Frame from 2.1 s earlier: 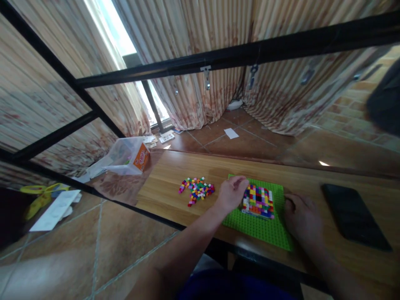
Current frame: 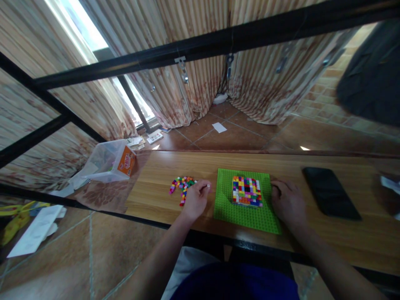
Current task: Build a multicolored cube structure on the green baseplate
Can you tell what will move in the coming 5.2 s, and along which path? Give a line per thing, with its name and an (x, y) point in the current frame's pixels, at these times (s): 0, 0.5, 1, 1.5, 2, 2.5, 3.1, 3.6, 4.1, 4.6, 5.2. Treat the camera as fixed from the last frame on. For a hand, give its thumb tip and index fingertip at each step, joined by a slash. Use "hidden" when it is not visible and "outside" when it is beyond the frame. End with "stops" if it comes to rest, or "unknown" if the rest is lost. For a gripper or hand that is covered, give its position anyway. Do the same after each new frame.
small white brick: (208, 185) (205, 190) (204, 188) (215, 184) (230, 180) (236, 178) (237, 178) hidden hidden hidden hidden
small white brick: hidden hidden hidden hidden hidden hidden hidden hidden (199, 184) (211, 184) (234, 183)
left hand: (209, 187)/(213, 189) (205, 189)/(209, 194) (204, 191)/(206, 187) (213, 186)/(220, 185) (229, 182)/(231, 172) (237, 180)/(235, 172) (240, 179)/(240, 177) (211, 174)/(213, 174) (199, 187)/(203, 184) (209, 186)/(214, 187) (233, 183)/(239, 186)

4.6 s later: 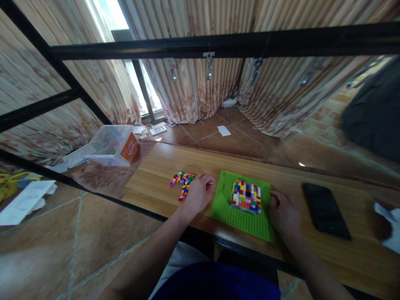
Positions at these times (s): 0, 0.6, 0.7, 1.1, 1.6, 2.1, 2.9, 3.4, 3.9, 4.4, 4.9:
small white brick: (212, 183) (236, 186) (237, 187) hidden hidden hidden hidden hidden hidden hidden hidden
small magenta brick: (204, 180) (204, 180) (204, 180) (204, 180) (204, 180) (204, 180) (204, 180) (204, 180) (206, 180) (229, 183) (236, 183)
left hand: (210, 185)/(215, 187) (235, 186)/(240, 189) (236, 186)/(241, 191) (237, 186)/(244, 182) (234, 185)/(238, 176) (238, 185)/(239, 178) (228, 182)/(231, 177) (201, 182)/(207, 182) (204, 181)/(208, 184) (227, 186)/(232, 186) (234, 186)/(238, 187)

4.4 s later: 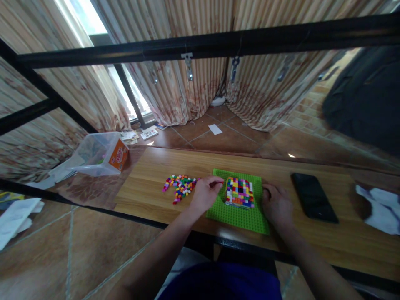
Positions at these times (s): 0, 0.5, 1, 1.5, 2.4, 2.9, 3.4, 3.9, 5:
small magenta brick: (222, 182) (228, 181) (227, 181) (229, 178) hidden hidden hidden hidden hidden
small red brick: hidden (199, 179) (199, 179) (199, 179) hidden hidden (229, 184) (232, 182) (232, 180)
left hand: (220, 184)/(225, 184) (226, 184)/(230, 184) (226, 184)/(230, 184) (228, 178)/(229, 176) (210, 178)/(212, 175) (200, 180)/(201, 182) (228, 186)/(232, 187) (231, 185)/(235, 185) (230, 182)/(228, 175)

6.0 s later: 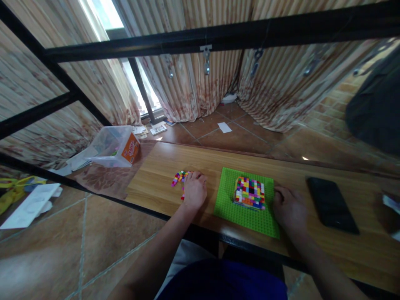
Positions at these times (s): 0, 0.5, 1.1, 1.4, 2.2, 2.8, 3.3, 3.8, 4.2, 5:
small pink brick: hidden hidden (229, 179) (235, 182) (237, 182) (239, 182) (239, 179) (239, 181) hidden hidden
left hand: (204, 181)/(207, 182) (207, 178)/(212, 177) (227, 183)/(231, 178) (235, 185)/(237, 180) (234, 185)/(241, 179) (234, 186)/(240, 183) (235, 183)/(240, 178) (242, 185)/(240, 178) (223, 182)/(226, 179) (220, 189)/(224, 191)

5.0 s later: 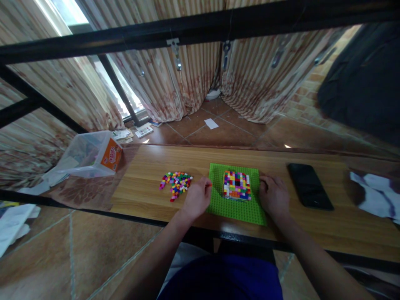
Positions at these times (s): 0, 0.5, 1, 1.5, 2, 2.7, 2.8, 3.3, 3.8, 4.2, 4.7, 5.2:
small orange brick: (211, 186) (225, 181) (227, 173) (227, 173) (227, 173) (226, 176) (226, 177) hidden hidden hidden hidden hidden
left hand: (209, 187)/(212, 188) (223, 184)/(228, 185) (226, 183)/(229, 182) (226, 183)/(228, 180) (226, 183)/(228, 183) (224, 181)/(227, 178) (224, 181)/(227, 178) (225, 180)/(227, 179) (225, 179)/(227, 177) (229, 178)/(227, 177) (230, 178)/(226, 175) (184, 190)/(186, 186)

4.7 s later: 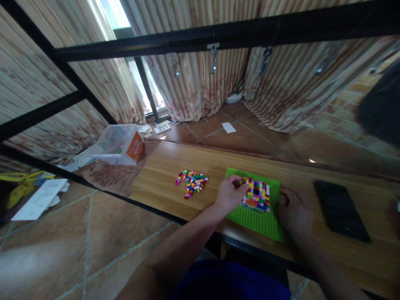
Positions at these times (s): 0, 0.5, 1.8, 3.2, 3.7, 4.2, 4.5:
small white brick: hidden (197, 188) (242, 183) (243, 183) hidden hidden hidden
small toy brick: hidden hidden hidden hidden hidden (217, 180) (240, 187)
left hand: (247, 185)/(244, 181) (198, 189)/(200, 186) (242, 189)/(244, 186) (243, 184)/(244, 186) (208, 181)/(211, 179) (217, 180)/(220, 184) (239, 188)/(243, 191)

